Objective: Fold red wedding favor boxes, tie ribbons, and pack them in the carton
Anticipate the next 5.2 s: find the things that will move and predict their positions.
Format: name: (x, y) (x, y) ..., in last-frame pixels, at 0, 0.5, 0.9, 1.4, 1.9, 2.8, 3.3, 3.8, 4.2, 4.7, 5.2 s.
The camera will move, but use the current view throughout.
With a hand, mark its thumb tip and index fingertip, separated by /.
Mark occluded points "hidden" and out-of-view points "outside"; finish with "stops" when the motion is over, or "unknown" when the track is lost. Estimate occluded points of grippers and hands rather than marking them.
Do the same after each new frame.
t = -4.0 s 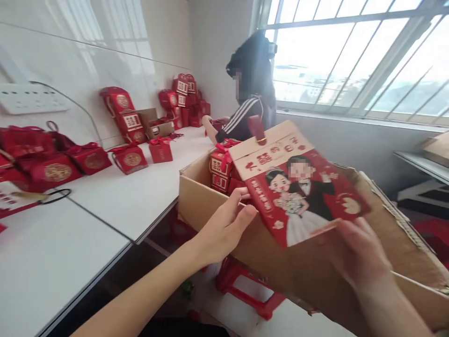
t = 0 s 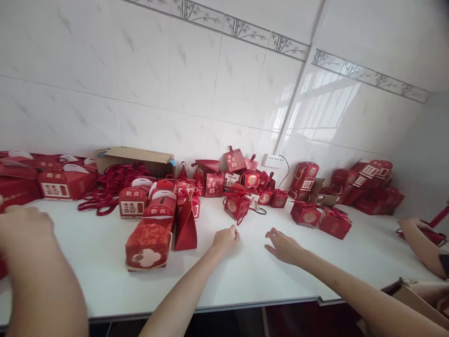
red favor box with ribbon bow and cord handles: (236, 206) (236, 206) (239, 213) (235, 217) (236, 217) stops
left hand: (237, 233)/(238, 235) (228, 218)/(229, 219) (220, 206)/(219, 204) (237, 216)/(225, 202) (240, 218)/(227, 203) (229, 212)/(227, 216) (231, 212)/(228, 218) (231, 212)/(228, 216) (230, 212)/(227, 216) (230, 213)/(227, 217) (231, 214)/(228, 204)
right hand: (269, 244)/(266, 239) (238, 206)/(249, 196) (249, 224)/(250, 201) (251, 226)/(247, 201) (245, 221)/(249, 216) (251, 209)/(252, 217) stops

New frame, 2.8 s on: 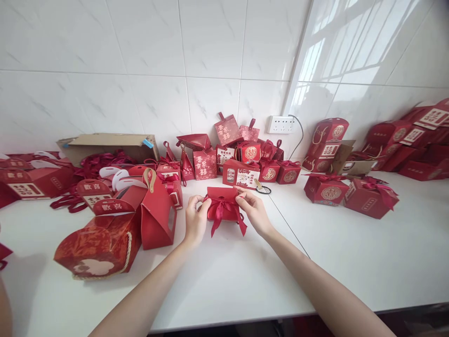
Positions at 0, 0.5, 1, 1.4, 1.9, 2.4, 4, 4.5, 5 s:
left hand: (208, 200)/(206, 206) (210, 200)/(207, 208) (209, 201)/(206, 206) (209, 200)/(206, 205) (209, 202)/(206, 206) (211, 202)/(210, 188) (222, 205)/(211, 189) (223, 206)/(213, 192) (218, 199)/(205, 190)
right hand: (236, 195)/(239, 205) (236, 196)/(242, 203) (240, 196)/(244, 203) (240, 197)/(245, 204) (240, 198)/(246, 205) (241, 197)/(245, 204) (239, 201)/(243, 206) (238, 199)/(242, 206) (228, 230)/(237, 240)

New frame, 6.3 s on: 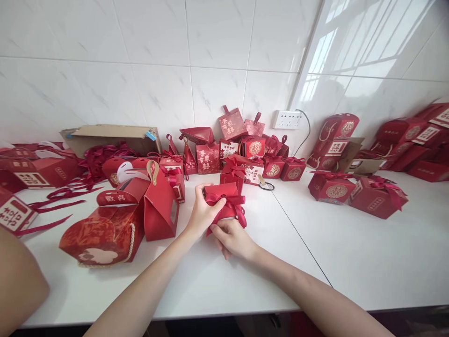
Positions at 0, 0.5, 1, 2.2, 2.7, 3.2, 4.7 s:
red favor box with ribbon bow and cord handles: (224, 201) (222, 201) (223, 201) (226, 202) (233, 205) (231, 205) (231, 201)
left hand: (223, 198)/(210, 186) (224, 197)/(211, 186) (224, 197)/(211, 186) (215, 192)/(209, 193) (215, 199)/(213, 202) stops
right hand: (209, 227)/(219, 243) (234, 205)/(243, 209) (236, 210)/(241, 215) (236, 195)/(245, 204) (240, 197)/(245, 206) (239, 197)/(246, 206) (244, 191)/(249, 198)

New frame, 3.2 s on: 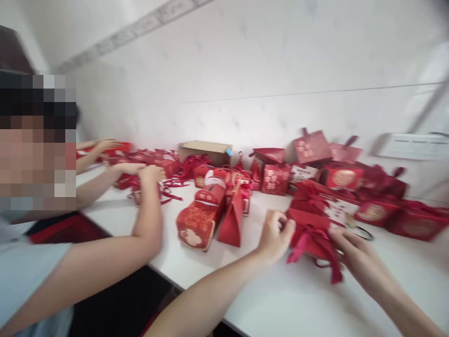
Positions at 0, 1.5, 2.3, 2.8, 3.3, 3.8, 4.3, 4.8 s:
right hand: (326, 230)/(332, 244) (335, 225)/(338, 236) (335, 226)/(341, 240) (335, 229)/(341, 241) (336, 231)/(341, 242) (335, 232)/(341, 243) (349, 227)/(344, 224) (310, 252)/(329, 207)

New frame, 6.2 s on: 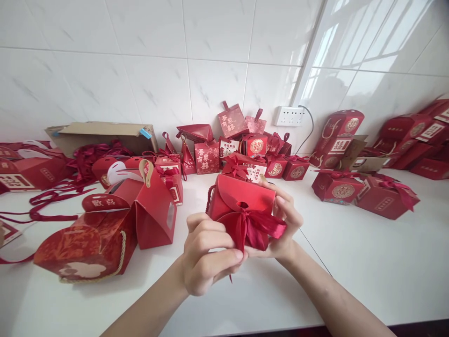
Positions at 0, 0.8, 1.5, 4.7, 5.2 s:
right hand: (231, 250)/(279, 201) (234, 249)/(273, 194) (235, 248)/(273, 200) (230, 234)/(261, 196) (230, 237)/(259, 197)

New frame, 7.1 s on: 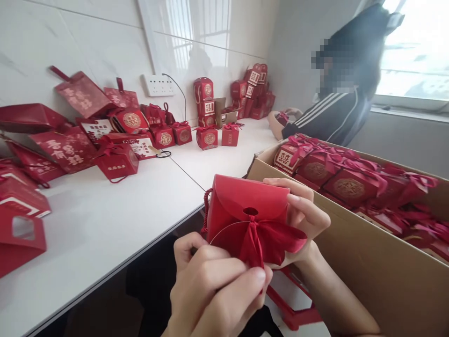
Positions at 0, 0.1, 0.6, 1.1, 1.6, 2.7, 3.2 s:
red favor box with ribbon bow and cord handles: (249, 223) (258, 226) (293, 237) (297, 232) (326, 211) (343, 220) (367, 226)
left hand: (248, 263)/(257, 273) (258, 268)/(269, 279) (295, 285)/(313, 315) (277, 255)/(282, 256) (269, 188)/(266, 185) (318, 212)/(298, 189) (283, 203)/(286, 188)
right hand: (258, 259)/(294, 203) (267, 261)/(309, 207) (307, 277)/(354, 216) (297, 272)/(353, 214) (352, 188)/(327, 194) (354, 197)/(318, 206) (356, 263)/(427, 201)

